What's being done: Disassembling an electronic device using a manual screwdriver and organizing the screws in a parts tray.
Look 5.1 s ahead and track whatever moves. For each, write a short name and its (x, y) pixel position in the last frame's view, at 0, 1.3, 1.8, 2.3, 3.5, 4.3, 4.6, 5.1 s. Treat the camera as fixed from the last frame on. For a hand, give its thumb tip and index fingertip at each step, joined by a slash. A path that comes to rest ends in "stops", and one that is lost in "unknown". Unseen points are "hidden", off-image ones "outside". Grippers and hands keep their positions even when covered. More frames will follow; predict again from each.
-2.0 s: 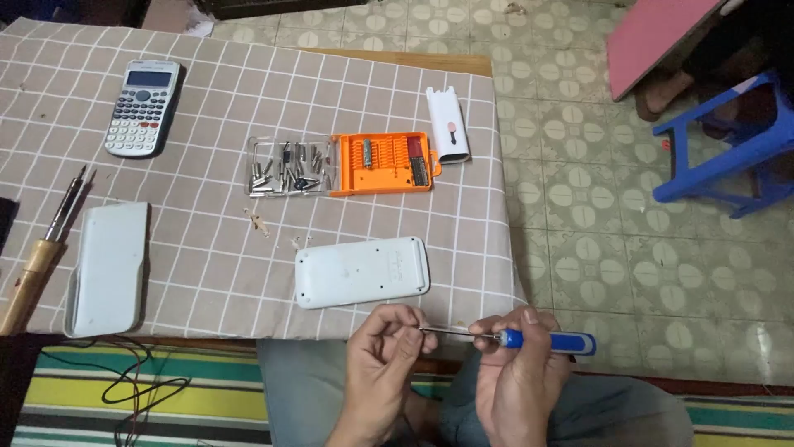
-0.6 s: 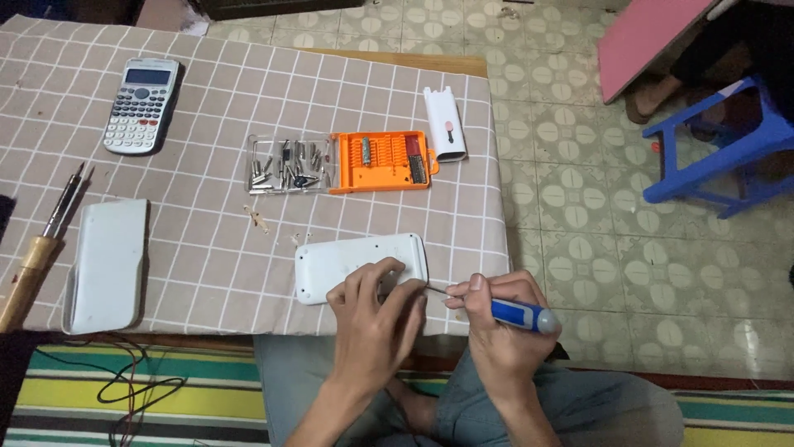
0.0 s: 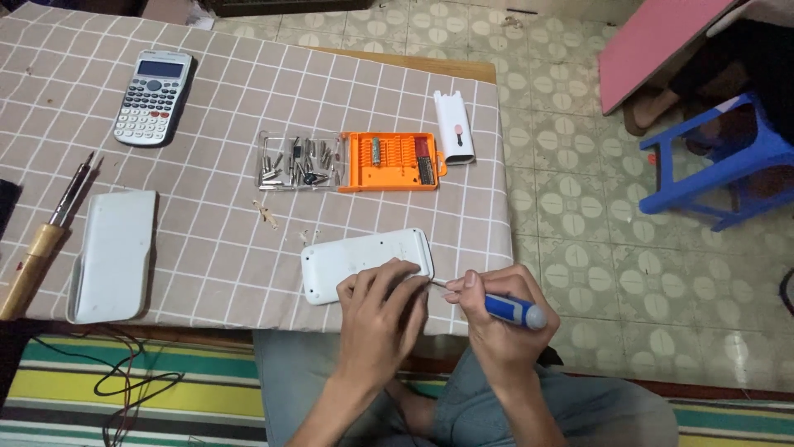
blue-handled screwdriver: (496, 304) (511, 314) (516, 296) (519, 292) (523, 289) (534, 291) (535, 286) (507, 292)
right hand: (467, 272)/(465, 290) (490, 283)/(486, 303) (502, 263)/(487, 285) (503, 260)/(493, 283) (507, 259)/(495, 283) (518, 260)/(505, 284) (526, 258)/(519, 283) (479, 260)/(467, 288)

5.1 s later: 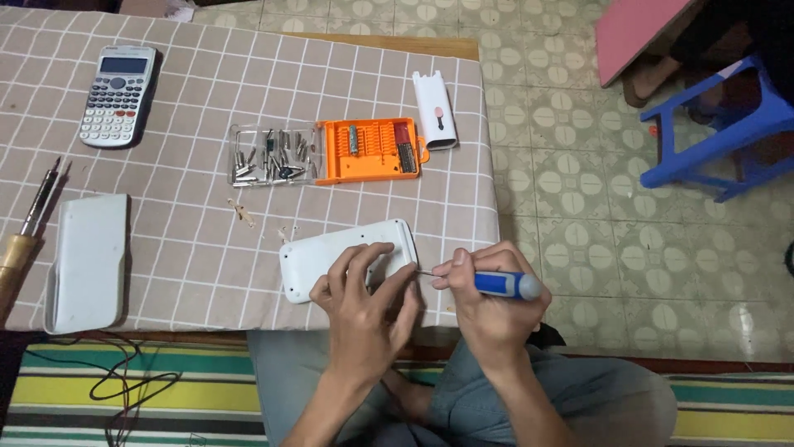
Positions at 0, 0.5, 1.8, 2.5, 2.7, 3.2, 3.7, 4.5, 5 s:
blue-handled screwdriver: (488, 282) (464, 272) (472, 260) (446, 250) (440, 245) (412, 251) (415, 259) (422, 256) (415, 258)
left hand: (412, 286)/(414, 267) (407, 287)/(410, 265) (403, 277)/(404, 267) (385, 268)/(400, 237) (409, 275)/(420, 250) (417, 271)/(416, 268) (413, 266)/(418, 262) stops
right hand: (458, 250)/(447, 279) (433, 247)/(439, 272) (438, 230)/(444, 263) (412, 230)/(437, 260) (406, 227)/(433, 254) (428, 254)/(411, 214) (405, 290)/(394, 215) (416, 295)/(394, 210) (457, 255)/(418, 257)

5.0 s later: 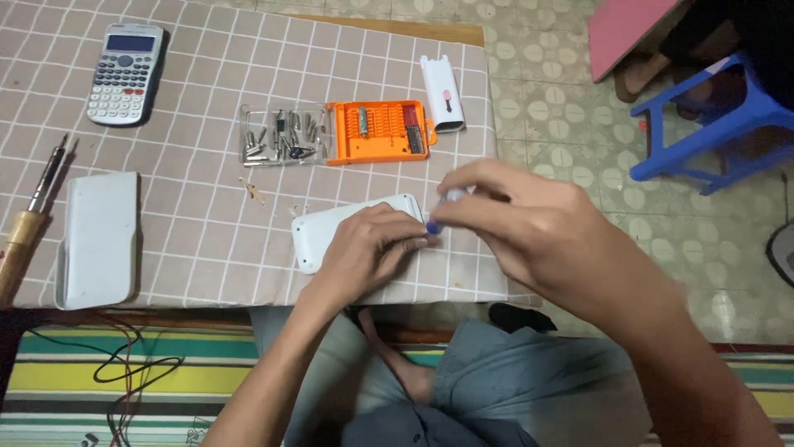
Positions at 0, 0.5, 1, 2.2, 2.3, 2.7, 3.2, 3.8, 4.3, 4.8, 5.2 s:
blue-handled screwdriver: (437, 221) (445, 220) (473, 201) (568, 286) (568, 282) (559, 283) (575, 288) (543, 253) (535, 263) (529, 252) (518, 198)
left hand: (428, 241)/(433, 237) (424, 241)/(440, 237) (428, 245)/(440, 230) (391, 136)/(376, 150) (393, 136)/(380, 148) (379, 144)/(384, 157) (392, 133)/(379, 140) (410, 251)/(416, 230) (416, 259)/(412, 244) (419, 246)/(417, 235) (419, 190)/(421, 181)
right hand: (476, 218)/(440, 219) (440, 230)/(446, 201) (442, 225)/(465, 162) (587, 272)/(591, 280) (584, 267)/(589, 278) (575, 269)/(586, 274) (593, 272)/(599, 283) (574, 240)/(586, 243) (565, 251)/(587, 257) (553, 240)/(571, 247) (537, 176)/(559, 181)

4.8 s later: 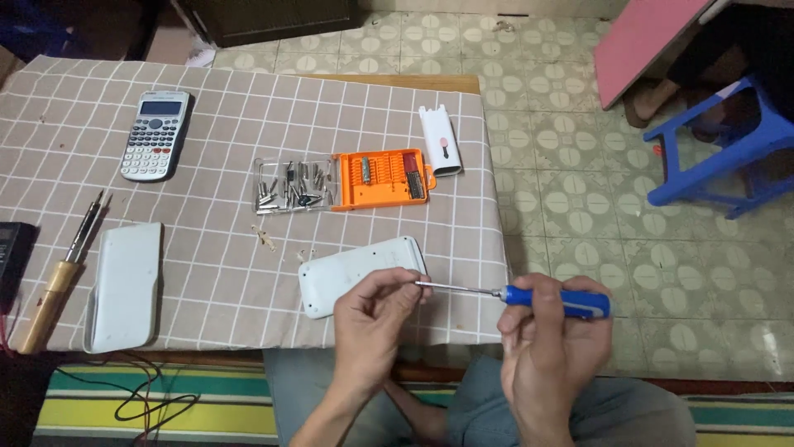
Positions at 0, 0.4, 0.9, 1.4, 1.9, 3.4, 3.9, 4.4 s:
blue-handled screwdriver: (524, 296) (510, 243) (484, 214) (464, 204) (440, 197) (403, 205) (398, 200) (407, 204)
left hand: (418, 289)/(417, 278) (416, 236)/(418, 228) (396, 243)/(412, 230) (386, 247)/(408, 232) (384, 248)/(404, 234) (410, 235)/(415, 226) (400, 241)/(415, 232) (400, 240)/(414, 233)
right hand: (545, 285)/(565, 291) (526, 223)/(549, 226) (477, 196)/(502, 195) (446, 191)/(468, 190) (418, 192)/(438, 186) (388, 200)/(385, 178) (408, 193)/(380, 159) (403, 177)/(387, 154)

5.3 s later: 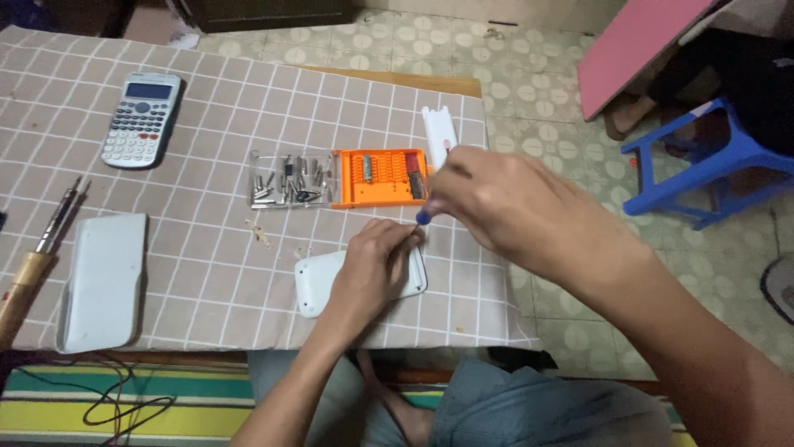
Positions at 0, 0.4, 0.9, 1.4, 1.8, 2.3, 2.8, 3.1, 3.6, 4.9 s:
blue-handled screwdriver: (426, 214) (426, 213) (426, 215) (434, 199) (449, 206) (559, 270) (526, 279) (536, 282) (526, 336) (443, 383)
white calculator with screw holes in its back: (361, 279) (361, 279) (361, 279) (361, 279) (361, 279) (370, 276) (369, 288) (389, 282) (382, 286) (374, 303)
left hand: (411, 240)/(423, 237) (409, 242)/(421, 234) (411, 243)/(424, 233) (407, 246)/(426, 226) (413, 250)/(422, 217) (371, 310)/(358, 233) (375, 297)/(316, 261) (405, 340)/(415, 293) (414, 315)/(408, 286) (397, 335)/(387, 281)
right hand: (434, 214)/(437, 203) (431, 208)/(425, 200) (417, 207)/(458, 196) (410, 227)/(415, 156) (444, 196)/(474, 198) (590, 284)/(569, 304) (571, 293)/(545, 308) (574, 305)/(550, 314) (583, 317)/(555, 318) (412, 336)/(402, 345)

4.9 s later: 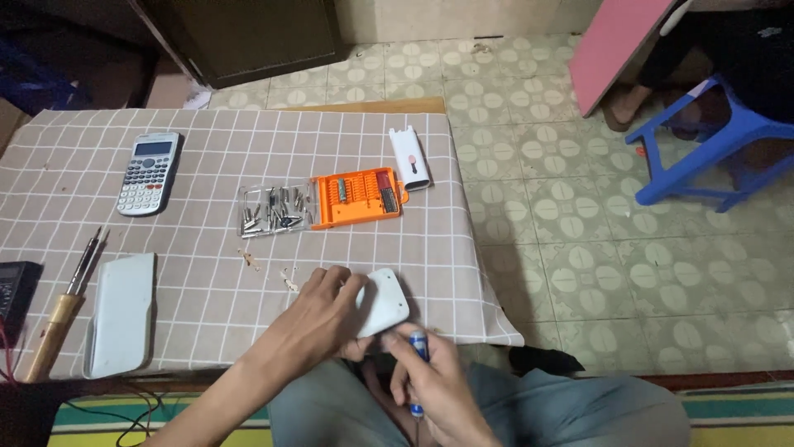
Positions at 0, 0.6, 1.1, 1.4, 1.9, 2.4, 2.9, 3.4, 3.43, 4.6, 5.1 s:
blue-handled screwdriver: (418, 379) (427, 364) (441, 319) (439, 295) (437, 285) (463, 289) (546, 364) (549, 371) (549, 371) (565, 370) (561, 378)
white calculator with screw holes in its back: (352, 310) (356, 328) (350, 322) (358, 312) (360, 299) stops
left hand: (377, 339)/(363, 289) (371, 289)/(374, 303) (372, 284)/(373, 295) (382, 282)/(380, 292) (371, 238)/(376, 250) (367, 205)/(366, 218) (372, 202)/(377, 209) (370, 205)/(377, 208) (370, 204)/(376, 209) (359, 200)/(353, 214) (368, 196)/(365, 205)
right hand: (386, 337)/(379, 346) (402, 318)/(413, 352) (406, 297)/(406, 310) (408, 287)/(409, 292) (409, 280)/(413, 291) (427, 280)/(425, 283) (519, 310)/(505, 311) (529, 317)/(514, 321) (529, 317)/(514, 322) (556, 313)/(545, 307) (552, 324)/(543, 316)

